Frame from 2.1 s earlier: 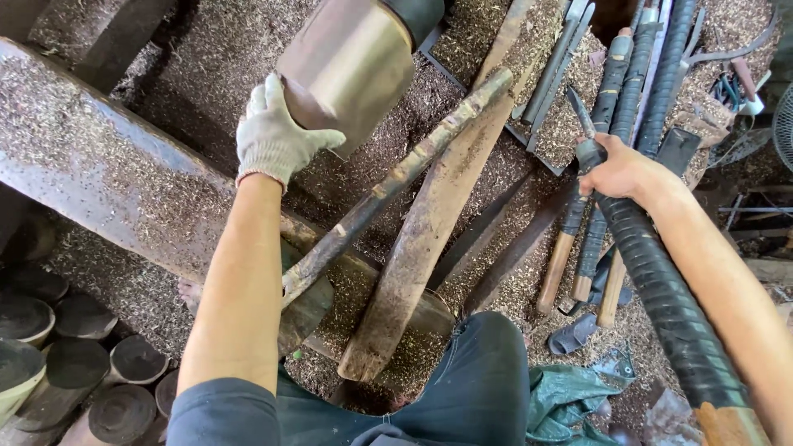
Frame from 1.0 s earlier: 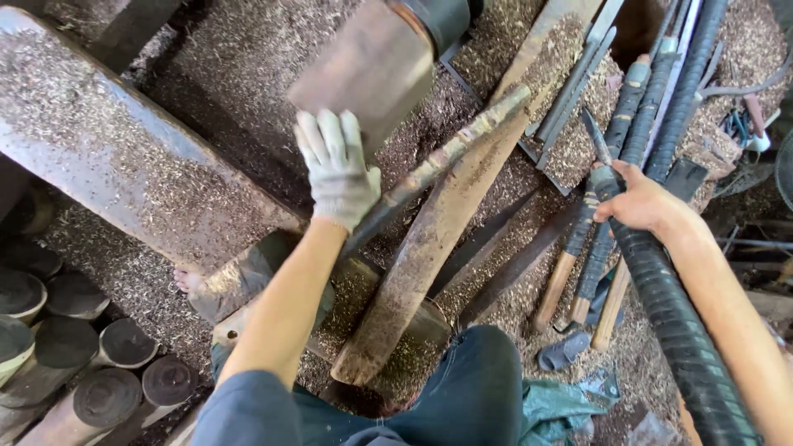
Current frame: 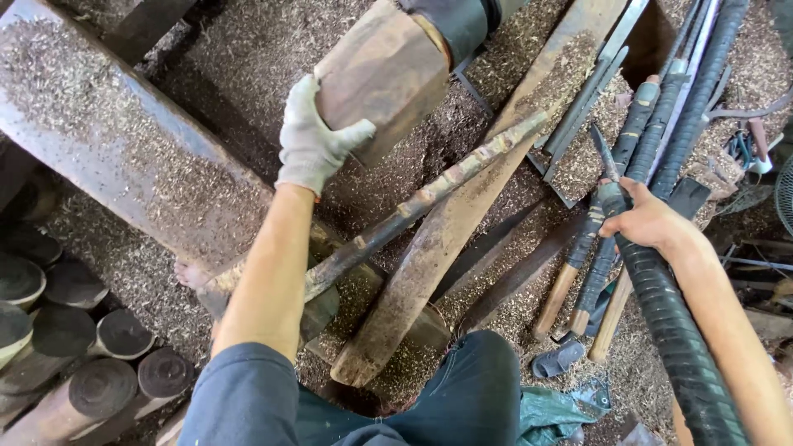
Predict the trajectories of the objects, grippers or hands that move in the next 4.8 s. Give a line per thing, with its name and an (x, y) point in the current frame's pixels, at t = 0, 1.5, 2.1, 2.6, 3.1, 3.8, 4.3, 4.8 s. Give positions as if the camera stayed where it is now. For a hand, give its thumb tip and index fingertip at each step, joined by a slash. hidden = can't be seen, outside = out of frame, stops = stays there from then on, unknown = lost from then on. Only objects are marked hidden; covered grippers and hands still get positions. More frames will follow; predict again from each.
faceted wooden block: (380, 77) (370, 78) (370, 78) (370, 78) (388, 97) (376, 166) hidden hidden
metal tool rest bar on a block base: (347, 255) (347, 254) (374, 233) (350, 242) (49, 104) (4, 57) stops
long turning chisel with black wrapped handle: (669, 316) (668, 189) (563, 294) stops
left hand: (375, 128)/(320, 77) (355, 261)/(327, 256) (382, 246)/(367, 237) (348, 268)/(350, 246) (87, 105)/(80, 114) (278, 202)/(263, 139) unknown
right hand: (604, 232)/(618, 183) (654, 154)/(647, 125) (540, 171)/(576, 160) (497, 196)/(527, 197) (363, 119)/(439, 131) (319, 323)/(333, 319) outside outside

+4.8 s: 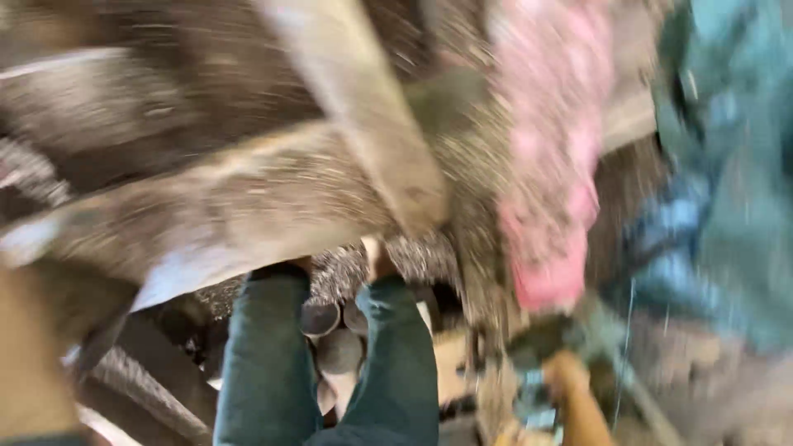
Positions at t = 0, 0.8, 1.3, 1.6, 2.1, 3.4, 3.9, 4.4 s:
short steel sledgehammer: hidden (373, 288) (314, 379) (244, 209) (290, 305) (349, 221) (339, 210) (425, 345)
left hand: (81, 31)/outside outside/(214, 9) (213, 36)/(251, 33) (179, 17)/(222, 6) outside/(215, 10) unknown
right hand: (534, 373)/(539, 364) (370, 295)/(382, 284) (314, 375)/(318, 379) (248, 238)/(262, 219) (295, 302)/(301, 300) (352, 232)/(361, 227) (346, 225)/(350, 222) (414, 374)/(431, 364)

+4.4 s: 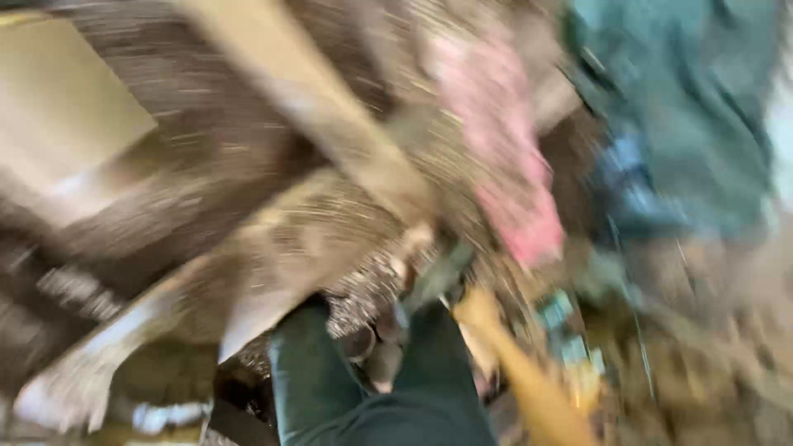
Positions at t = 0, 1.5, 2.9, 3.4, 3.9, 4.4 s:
metal tool rest bar on a block base: hidden (261, 181) (242, 199) (266, 209) (243, 230) (279, 235)
long turning chisel with black wrapped handle: outside outside outside outside (473, 90) (417, 109)
right hand: (451, 307)/(458, 292) (455, 116)/(458, 96) outside outside (450, 77)/(403, 48) (423, 115)/(341, 42)

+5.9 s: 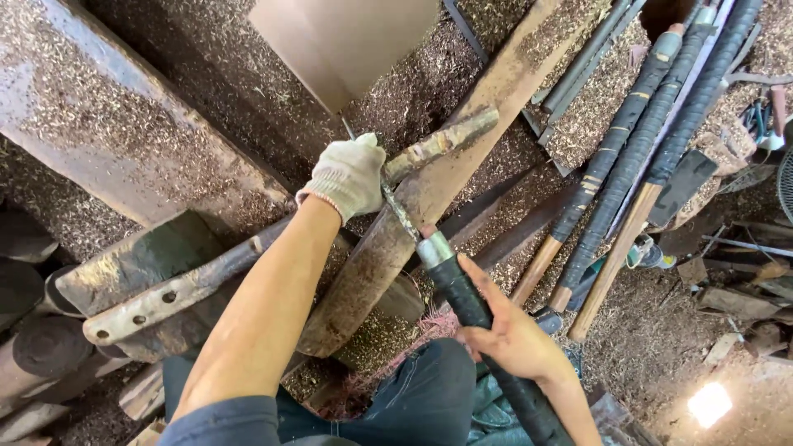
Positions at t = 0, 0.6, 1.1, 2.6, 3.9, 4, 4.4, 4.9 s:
long turning chisel with black wrapped handle: (502, 353) (482, 362) (450, 370) (465, 364) (499, 340) (501, 340) (494, 344) (454, 370)
right hand: (461, 340)/(458, 258) (447, 346)/(455, 263) (422, 352)/(440, 277) (435, 350)/(444, 272) (465, 335)/(461, 255) (468, 335)/(464, 254) (461, 338)/(458, 256) (424, 353)/(441, 279)

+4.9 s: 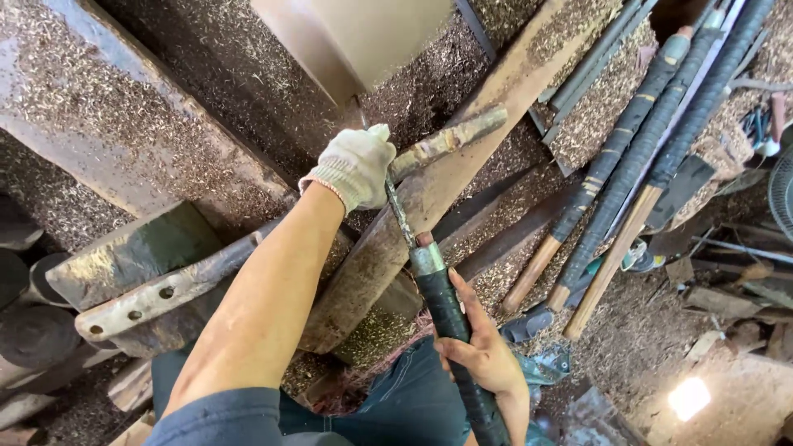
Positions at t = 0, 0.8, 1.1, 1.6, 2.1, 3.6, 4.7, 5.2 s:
metal tool rest bar on a block base: (260, 238) (260, 238) (260, 238) (260, 238) (260, 238) (307, 213) (386, 175) (321, 225)
long turning chisel with black wrapped handle: (465, 365) (501, 338) (522, 334) (505, 377) (487, 372) (474, 361) (517, 407) (539, 388)
left hand: (365, 181)/(368, 170) (372, 190)/(374, 172) (371, 188)/(372, 175) (299, 34)/outside (314, 65)/outside (404, 141)/(415, 120) (375, 178)/(370, 149) (372, 176)/(389, 153)
right hand: (435, 349)/(451, 275) (471, 336)/(472, 258) (486, 332)/(478, 250) (496, 412)/(493, 310) (476, 386)/(479, 306) (443, 347)/(463, 261) (461, 341)/(456, 250) (484, 342)/(468, 253)

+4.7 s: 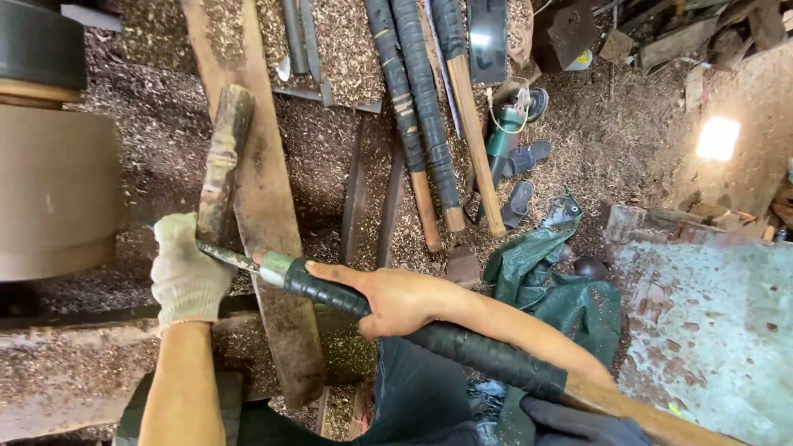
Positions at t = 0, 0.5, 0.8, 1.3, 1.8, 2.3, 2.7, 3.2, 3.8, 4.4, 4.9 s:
metal tool rest bar on a block base: (204, 248) (162, 352) (154, 364) stops
long turning chisel with black wrapped handle: (452, 341) (450, 318) (427, 342) (414, 347) (426, 322) (440, 290) (443, 290) (414, 337) (426, 327) (442, 292) (442, 276)
left hand: (224, 240)/(195, 223) (214, 246)/(208, 216) (209, 223)/(200, 198) (207, 206)/(198, 200) (208, 235)/(200, 204) (208, 237)/(204, 207) (207, 237)/(199, 210) (209, 225)/(197, 199) (205, 234)/(195, 207) (207, 232)/(203, 209) (204, 237)/(202, 213)
right hand: (367, 328)/(313, 256) (383, 316)/(324, 249) (373, 334)/(331, 259) (366, 342)/(331, 266) (377, 318)/(323, 253) (393, 291)/(333, 232) (387, 292)/(329, 229) (367, 331)/(332, 257) (376, 322)/(334, 253) (395, 289)/(331, 236) (393, 284)/(332, 224)

